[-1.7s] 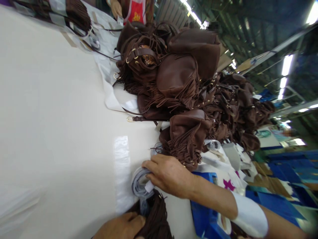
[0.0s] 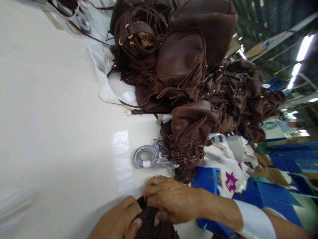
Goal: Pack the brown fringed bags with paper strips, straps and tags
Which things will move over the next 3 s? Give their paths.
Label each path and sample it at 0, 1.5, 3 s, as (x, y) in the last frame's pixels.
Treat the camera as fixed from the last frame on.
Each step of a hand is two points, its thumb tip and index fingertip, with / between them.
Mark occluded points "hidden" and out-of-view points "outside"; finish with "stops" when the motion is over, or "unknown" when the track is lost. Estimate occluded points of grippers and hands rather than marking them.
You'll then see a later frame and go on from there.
brown fringed bag with paper-wrapped tassel: (154, 226) outside outside
right hand: (154, 224)/(154, 212) outside outside

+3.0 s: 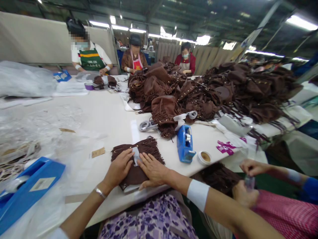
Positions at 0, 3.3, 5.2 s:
brown fringed bag with paper-wrapped tassel: (137, 164) hidden (147, 131)
left hand: (131, 164)/(135, 156) (123, 119)/(124, 115) unknown
right hand: (140, 187)/(138, 160) (161, 118)/(161, 111) (134, 114)/(133, 105)

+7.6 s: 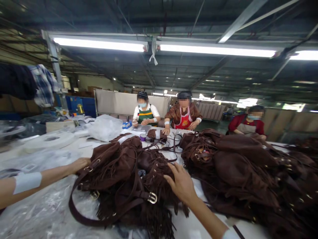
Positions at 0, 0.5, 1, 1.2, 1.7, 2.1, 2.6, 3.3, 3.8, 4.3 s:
brown fringed bag: (149, 189) (140, 197) (140, 188) stops
right hand: (167, 179)/(168, 170) (146, 199)/(148, 186) (168, 234)/(166, 214) outside unknown

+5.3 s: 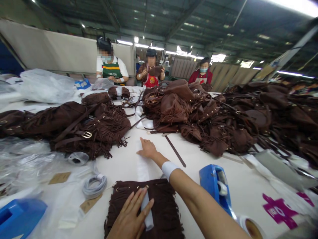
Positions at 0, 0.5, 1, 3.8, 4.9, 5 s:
long white paper strip: (143, 167) (142, 170) (141, 158) (142, 158) (143, 154) (143, 154)
left hand: (132, 218)/(153, 201) (134, 217)/(153, 199) (143, 203)/(155, 188) (143, 211)/(154, 196) (148, 223)/(158, 204) (148, 224)/(159, 206)
right hand: (138, 154)/(141, 139) (139, 151)/(139, 145) (142, 139)/(144, 136) outside outside/(161, 227) outside/(161, 226)

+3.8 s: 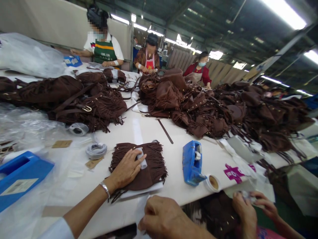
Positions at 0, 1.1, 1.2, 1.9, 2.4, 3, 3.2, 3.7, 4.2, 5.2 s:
brown fringed bag with paper-wrapped tassel: (138, 167) (142, 166) (142, 165) (145, 161) (147, 163) (145, 162) (143, 162) (140, 162) (133, 164) (133, 168)
left hand: (139, 165)/(147, 155) (142, 173)/(150, 161) (142, 174)/(151, 163) (143, 186)/(152, 165) (144, 186)/(152, 165) unknown
right hand: (142, 232)/(141, 225) (151, 191)/(151, 174) (151, 189)/(152, 173) (169, 179)/(169, 164) (165, 161)/(162, 156) (165, 176)/(165, 176) (163, 178)/(164, 179) (157, 156)/(158, 143) (139, 160)/(138, 146) (131, 164)/(129, 152)

